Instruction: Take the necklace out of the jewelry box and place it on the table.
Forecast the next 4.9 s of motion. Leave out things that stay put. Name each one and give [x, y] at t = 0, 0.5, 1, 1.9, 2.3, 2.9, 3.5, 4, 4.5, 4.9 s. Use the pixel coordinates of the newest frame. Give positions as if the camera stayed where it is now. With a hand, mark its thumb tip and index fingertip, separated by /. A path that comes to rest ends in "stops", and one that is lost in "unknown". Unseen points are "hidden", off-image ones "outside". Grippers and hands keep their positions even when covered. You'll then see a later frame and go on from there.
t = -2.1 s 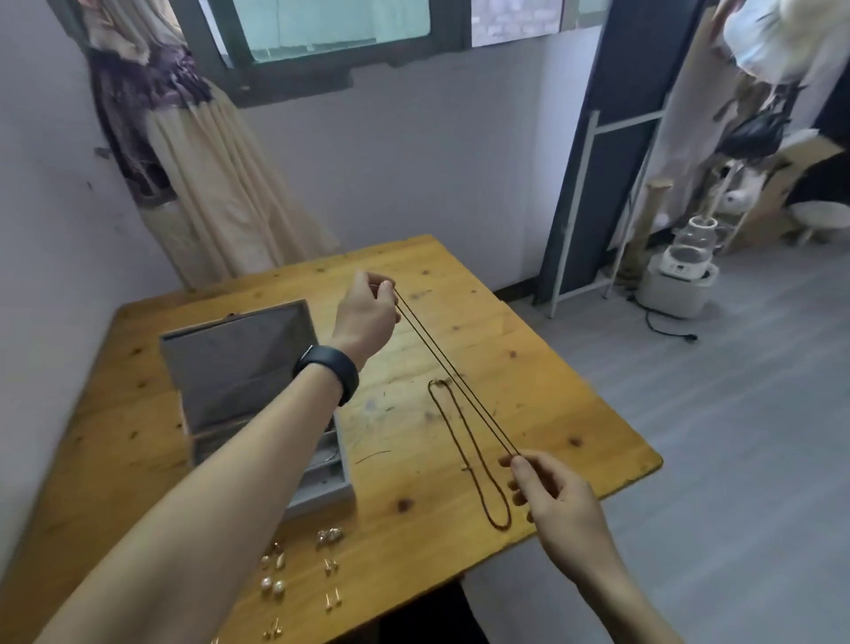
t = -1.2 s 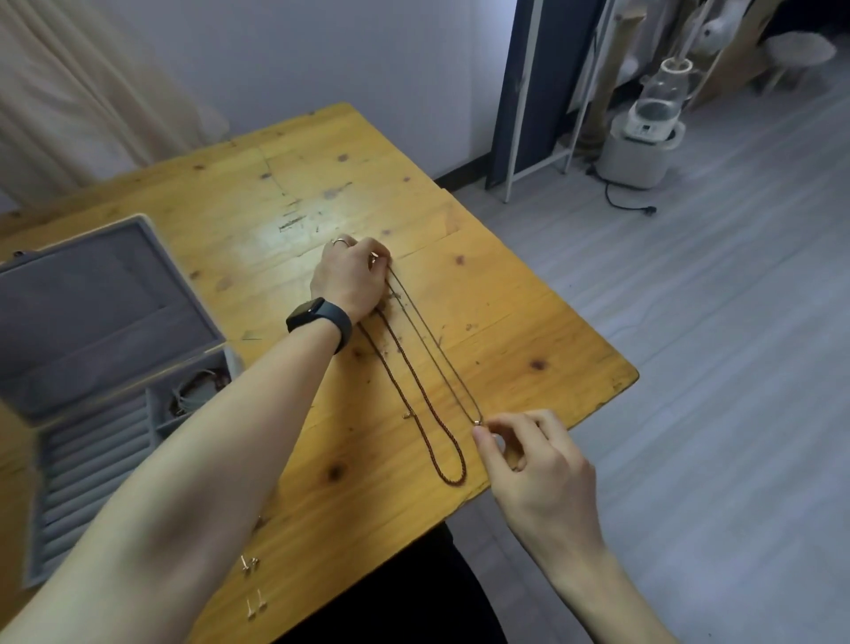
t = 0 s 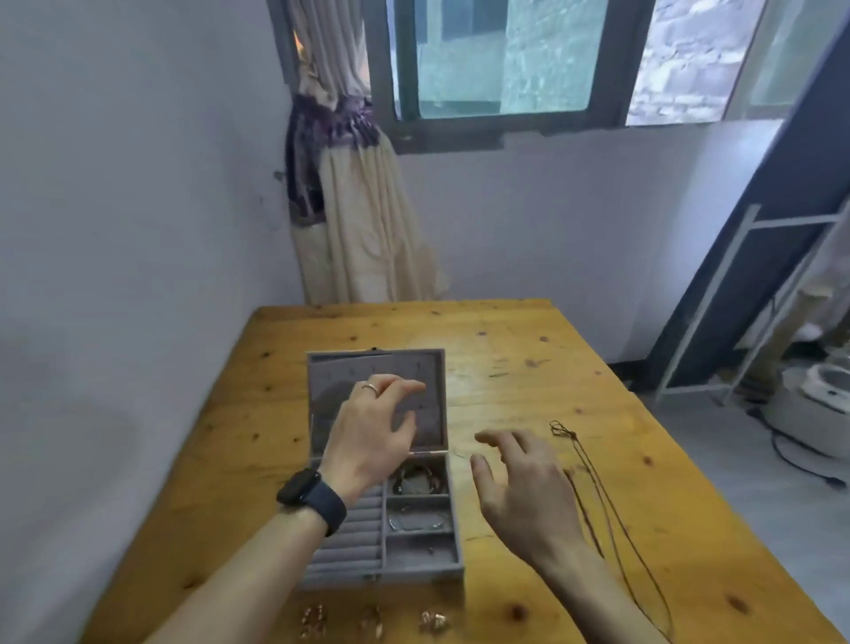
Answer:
silver chain necklace with round pendant: hidden hidden [397, 388] [382, 368] [367, 355] [497, 442] [677, 535] [687, 545] [689, 553] [621, 489]
left hand: [412, 414]/[422, 384] [362, 362]/[360, 332] [354, 363]/[357, 340] [362, 353]/[378, 333] [374, 277]/[379, 290] [457, 338]/[456, 346] [625, 435]/[626, 446] [634, 455]/[629, 454] [627, 450]/[625, 451] [619, 454]/[625, 442]
right hand: [472, 456]/[475, 434] [395, 380]/[407, 381] [400, 382]/[409, 383] [382, 316]/[381, 312] [384, 291]/[391, 284] [510, 518]/[499, 527] [734, 642]/outside [726, 628]/[741, 642] outside outside/[745, 641]

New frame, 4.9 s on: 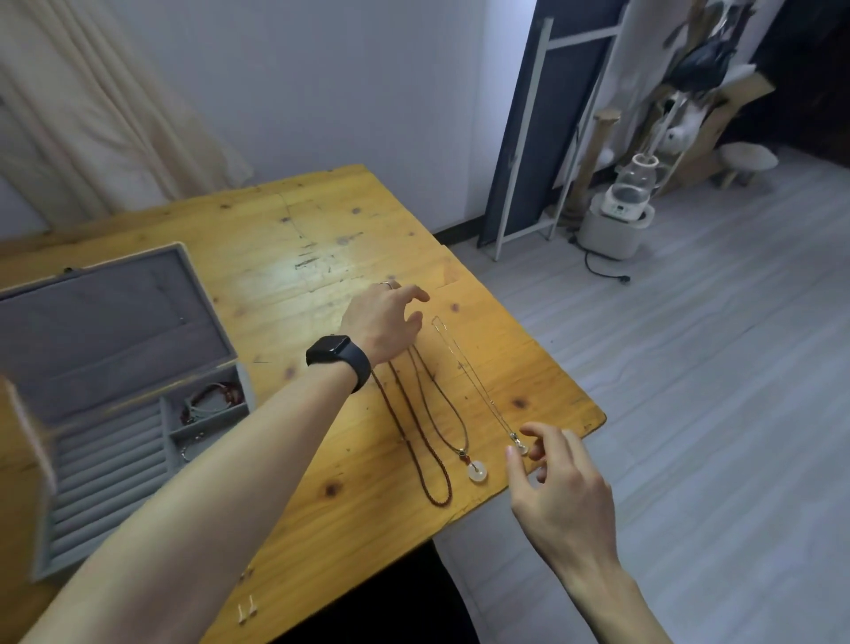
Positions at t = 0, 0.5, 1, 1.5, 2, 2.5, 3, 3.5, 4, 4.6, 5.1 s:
left hand: [419, 310]/[427, 296] [201, 312]/[207, 279] [106, 276]/[100, 248] [102, 289]/[93, 253] [97, 293]/[89, 253] [101, 295]/[85, 253] [93, 300]/[77, 256] [87, 303]/[76, 257] [94, 304]/[77, 255] [93, 307]/[74, 256] [93, 313]/[74, 261]
right hand: [507, 454]/[519, 433] [270, 356]/[268, 328] [170, 289]/[183, 288] [154, 269]/[173, 269] [162, 288]/[180, 284] [159, 289]/[182, 288] [148, 267]/[169, 270] [177, 274]/[181, 270] [163, 266]/[170, 268] [150, 273]/[149, 291] [156, 267]/[151, 288]

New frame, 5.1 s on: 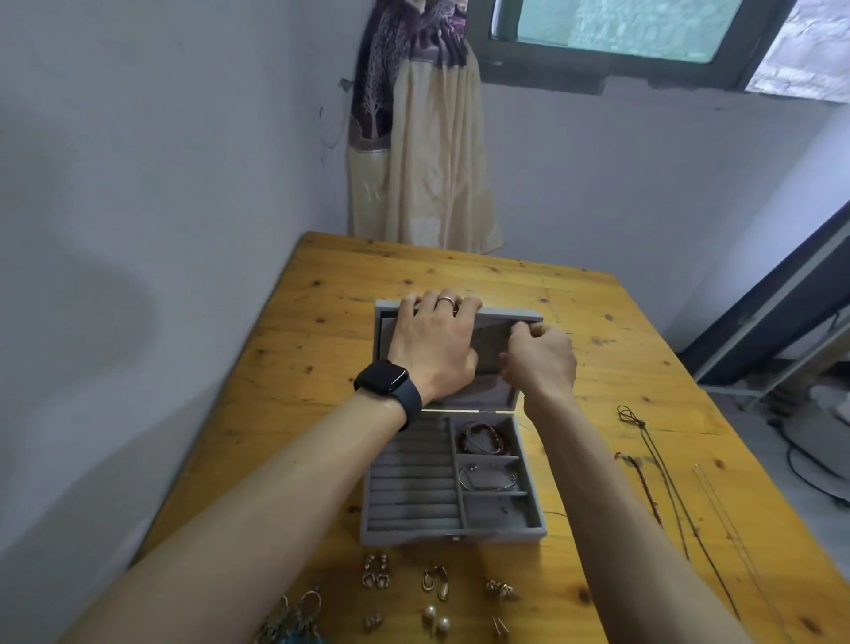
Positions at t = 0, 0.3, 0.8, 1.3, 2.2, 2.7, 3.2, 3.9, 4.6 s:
thin chain necklace with whale-tail pendant: hidden hidden [508, 354] [554, 323] [616, 377] [723, 512] [807, 572] [799, 592] [801, 593]
left hand: [469, 341]/[472, 299] [468, 344]/[473, 302] [468, 337]/[479, 292] [472, 324]/[482, 294] [609, 300]/[608, 315] [735, 435]/[736, 448] [820, 495]/[799, 504] [775, 498]/[770, 496] [762, 504]/[785, 512]
right hand: [521, 325]/[506, 338] [528, 323]/[522, 341] [509, 321]/[504, 330] [560, 252]/[554, 261] [629, 419]/[618, 432] [765, 581]/[740, 588] outside outside outside

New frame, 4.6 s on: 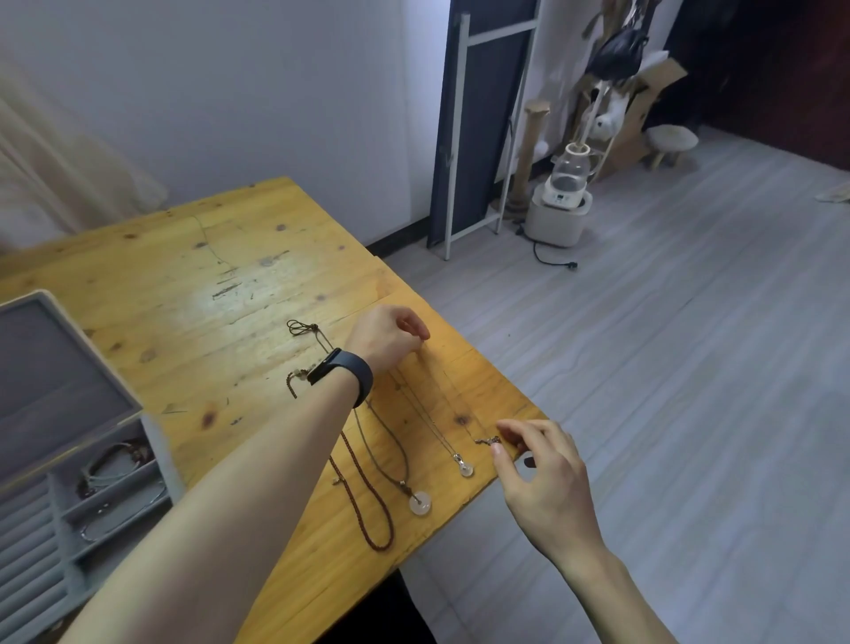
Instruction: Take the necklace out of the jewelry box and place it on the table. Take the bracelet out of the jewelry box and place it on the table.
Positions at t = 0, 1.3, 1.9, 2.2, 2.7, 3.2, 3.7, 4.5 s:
silver bracelet with red charms: [114, 463] [114, 463] [114, 463] [114, 463] [114, 463] [105, 469] [95, 474] [182, 406]
left hand: [419, 338]/[428, 337] [395, 364]/[421, 340] [388, 365]/[423, 334] [382, 365]/[420, 333] [344, 359]/[387, 329] [137, 487]/[162, 435] outside outside
right hand: [493, 448]/[493, 426] [493, 478]/[484, 446] [495, 486]/[492, 448] [495, 487]/[492, 448] [481, 490]/[475, 453] [258, 507]/[246, 464] [67, 482]/[97, 464] [168, 406]/[162, 411]

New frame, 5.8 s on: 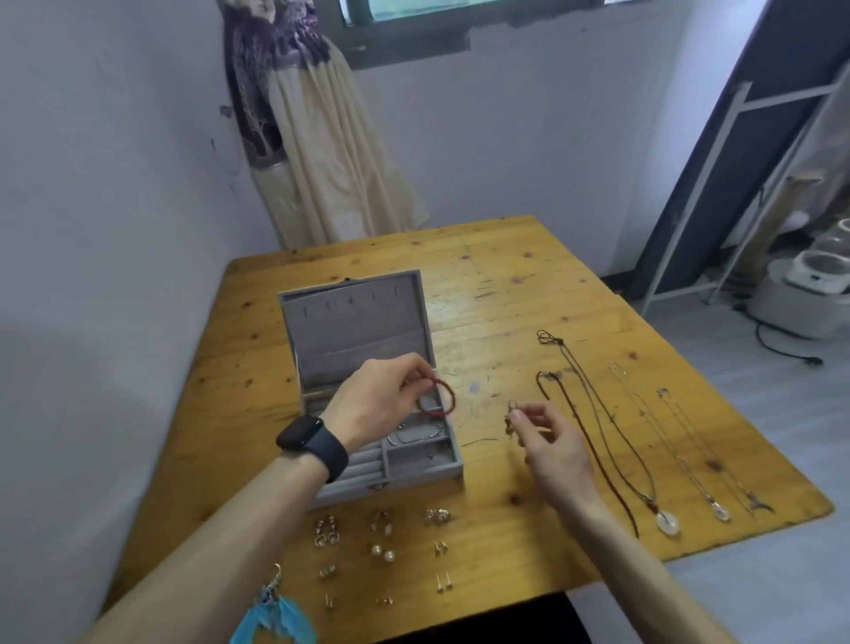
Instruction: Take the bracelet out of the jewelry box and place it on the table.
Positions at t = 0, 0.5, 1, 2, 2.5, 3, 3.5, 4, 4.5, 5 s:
silver bracelet with red charms: [511, 420] [532, 433] [529, 433] [533, 437] stops
red bead bracelet: [436, 397] [485, 451] [489, 445] [478, 443] stops
thin silver bangle bracelet: [416, 433] [416, 433] [416, 433] [416, 433] [398, 437] [402, 422] [448, 402] [480, 394] [532, 451] [562, 506]
fine chain bracelet: hidden hidden hidden hidden hidden hidden [442, 421] [467, 416] [422, 441] [457, 491]
left hand: [427, 380]/[431, 377] [486, 412]/[484, 414] [495, 432]/[487, 411] [373, 414]/[375, 388] [368, 423]/[368, 391] [367, 422]/[367, 391] [402, 412]/[407, 394] [472, 413]/[470, 405] [436, 414]/[438, 412] [466, 467]/[469, 463]
right hand: [512, 410]/[509, 411] [535, 420]/[532, 425] [536, 400]/[549, 405] [444, 428]/[440, 411] [383, 428]/[396, 430] [398, 407]/[408, 421] [460, 372]/[454, 366] [485, 363]/[476, 357] [528, 418]/[526, 412] [566, 469]/[562, 462]

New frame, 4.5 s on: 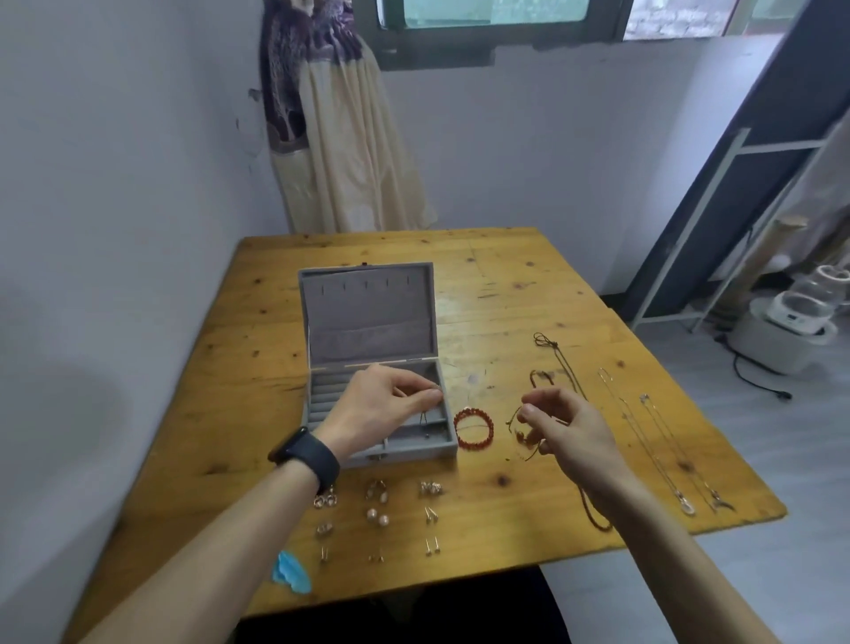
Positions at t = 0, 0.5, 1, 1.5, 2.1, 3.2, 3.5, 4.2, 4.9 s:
thin silver bangle bracelet: [526, 433] [547, 490] [539, 494] stops
fine chain bracelet: [425, 416] [454, 464] [455, 483] [481, 488] [492, 460] [498, 468] [497, 501] [485, 494] hidden
left hand: [441, 393]/[442, 392] [465, 442]/[466, 440] [478, 464]/[475, 460] [498, 464]/[495, 465] [474, 450]/[476, 449] [492, 465]/[492, 462] [488, 478]/[485, 480] [479, 462]/[473, 457] [352, 422]/[343, 388]
right hand: [524, 405]/[522, 400] [552, 457]/[549, 451] [524, 463]/[523, 449] [486, 491]/[477, 479] [510, 467]/[510, 467] [509, 468]/[511, 470] [509, 488]/[510, 487] [496, 471]/[500, 469] [469, 491]/[457, 469]

